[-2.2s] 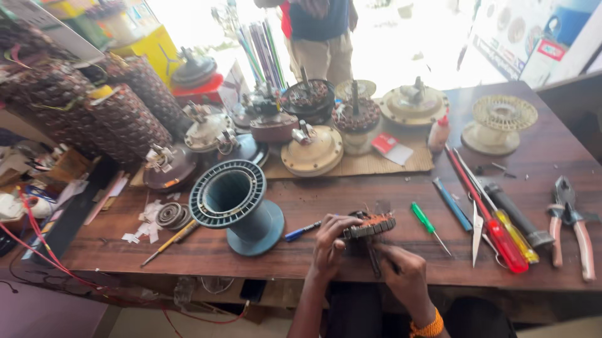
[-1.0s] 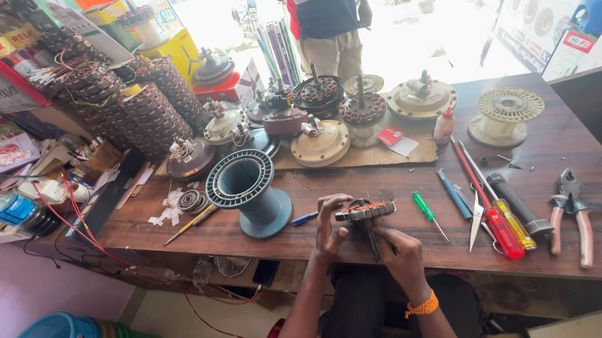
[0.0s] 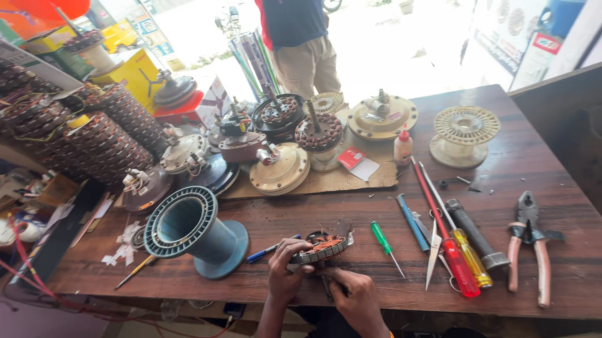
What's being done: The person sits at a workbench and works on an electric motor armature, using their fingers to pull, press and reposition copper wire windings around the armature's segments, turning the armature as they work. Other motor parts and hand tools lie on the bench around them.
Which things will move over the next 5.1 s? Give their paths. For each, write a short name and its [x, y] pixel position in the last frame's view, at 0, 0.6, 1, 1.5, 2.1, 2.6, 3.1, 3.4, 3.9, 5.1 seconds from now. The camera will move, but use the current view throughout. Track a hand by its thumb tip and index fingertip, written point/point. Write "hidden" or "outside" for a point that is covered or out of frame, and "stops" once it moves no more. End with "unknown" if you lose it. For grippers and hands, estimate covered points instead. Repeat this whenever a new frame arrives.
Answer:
copper-wound motor armature: [321, 248] [336, 246] [338, 248] [335, 251] [336, 253] [341, 256] [343, 257] [344, 258] [344, 254] [346, 252]
left hand: [319, 266]/[309, 242] [335, 260]/[322, 239] [326, 265]/[326, 242] [317, 261]/[321, 240] [329, 269]/[328, 248] [336, 275]/[330, 251] [338, 275]/[331, 253] [335, 279]/[330, 250] [330, 269]/[333, 250] [335, 266]/[333, 246]
right hand: [331, 282]/[324, 270] [349, 279]/[342, 265] [354, 283]/[346, 268] [349, 287]/[339, 271] [350, 289]/[338, 275] [355, 295]/[344, 279] [357, 294]/[349, 279] [361, 293]/[353, 278] [364, 291]/[353, 276] [366, 288]/[355, 272]

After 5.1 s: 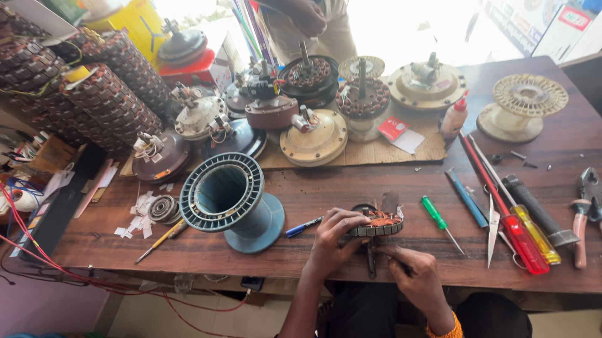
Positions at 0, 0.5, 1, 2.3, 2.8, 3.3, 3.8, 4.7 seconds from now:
left hand: [366, 240]/[367, 220] [368, 240]/[365, 220] [369, 238]/[366, 218] [376, 238]/[372, 220] [378, 235]/[373, 217] [378, 234]/[372, 214] [378, 233]/[372, 213] [375, 237]/[382, 220]
right hand: [392, 261]/[382, 245] [394, 262]/[384, 248] [391, 260]/[381, 244] [406, 257]/[402, 252] [409, 245]/[403, 246] [409, 237]/[399, 238] [400, 248]/[394, 245] [402, 252]/[393, 248]

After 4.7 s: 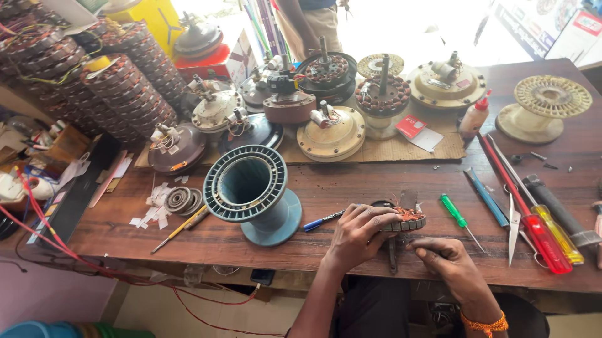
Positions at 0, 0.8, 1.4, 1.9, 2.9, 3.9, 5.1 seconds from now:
copper-wound motor armature: [398, 220] [411, 230] [404, 222] [393, 221] [393, 221] [399, 229] [403, 220]
left hand: [390, 234]/[398, 217] [411, 251]/[409, 232] [407, 241]/[401, 217] [394, 234]/[388, 215] [393, 235]/[386, 216] [400, 267]/[390, 222] [401, 233]/[396, 213]
right hand: [414, 250]/[405, 246] [436, 263]/[429, 257] [437, 234]/[422, 232] [431, 232]/[415, 231] [433, 231]/[414, 235] [452, 247]/[432, 253] [440, 224]/[427, 233]

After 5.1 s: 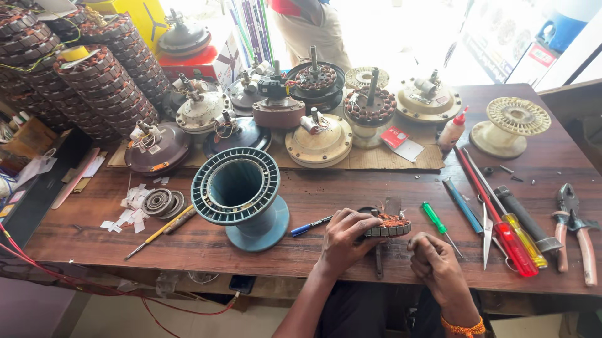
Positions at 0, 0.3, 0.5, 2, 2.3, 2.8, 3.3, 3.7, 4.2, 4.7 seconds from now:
copper-wound motor armature: [385, 227] [385, 229] [382, 227] [374, 224] [370, 226] [366, 227] [370, 226] [373, 227] [377, 228] [381, 230]
left hand: [383, 240]/[378, 220] [382, 240]/[379, 221] [378, 241]/[376, 221] [371, 237]/[366, 219] [368, 240]/[362, 221] [365, 240]/[358, 222] [368, 238]/[361, 220] [371, 240]/[364, 221] [377, 243]/[369, 223] [381, 244]/[373, 224]
right hand: [419, 231]/[407, 241] [405, 241]/[392, 238] [414, 237]/[400, 237] [390, 244]/[382, 247] [387, 254]/[377, 255] [403, 239]/[387, 242] [431, 233]/[419, 257] [438, 229]/[428, 254] [449, 234]/[445, 262] [452, 237]/[447, 263]

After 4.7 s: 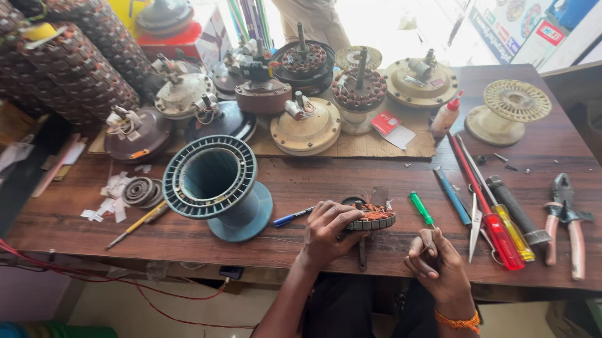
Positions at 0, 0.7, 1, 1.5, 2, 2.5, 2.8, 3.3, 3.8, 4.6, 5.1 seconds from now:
copper-wound motor armature: [369, 218] [364, 216] [364, 216] [370, 217] [372, 218] [370, 220] [364, 217] [367, 218] [371, 224] [382, 219] [383, 219]
left hand: [368, 233]/[360, 212] [362, 231]/[355, 212] [361, 231]/[357, 210] [366, 232]/[361, 212] [370, 233]/[365, 213] [365, 235]/[359, 215] [363, 232]/[356, 212] [364, 234]/[358, 214] [364, 239]/[360, 219] [380, 232]/[372, 213] [390, 231]/[382, 211]
right hand: [442, 225]/[435, 251] [423, 224]/[419, 250] [423, 226]/[411, 243] [420, 230]/[411, 249] [419, 241]/[416, 252] [425, 249]/[423, 247] [389, 231]/[388, 231] [393, 242]/[380, 241] [422, 259]/[383, 250] [397, 252]/[397, 238] [399, 213]/[406, 214]

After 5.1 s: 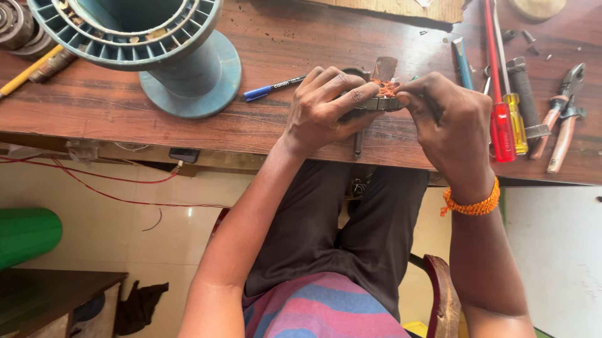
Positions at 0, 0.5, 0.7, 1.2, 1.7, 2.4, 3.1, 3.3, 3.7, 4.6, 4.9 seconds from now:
copper-wound motor armature: [376, 97] [376, 97] [376, 98] [373, 99] [368, 98] [364, 102] [355, 108] [358, 107] [350, 107] [343, 96] [340, 96]
left hand: [378, 112]/[378, 86] [374, 114]/[375, 86] [374, 114]/[374, 88] [368, 117]/[368, 92] [368, 95]/[362, 79] [348, 99]/[362, 94] [351, 133]/[356, 86] [355, 130]/[360, 93] [338, 127]/[348, 98] [344, 121]/[345, 93] [338, 116]/[342, 96]
right hand: [399, 90]/[406, 92] [396, 91]/[400, 86] [392, 93]/[402, 87] [389, 88]/[397, 85] [367, 66]/[388, 68] [351, 131]/[363, 136] [354, 131]/[360, 125] [354, 130]/[363, 128] [350, 128]/[359, 133] [346, 118]/[352, 118] [343, 119]/[349, 114]

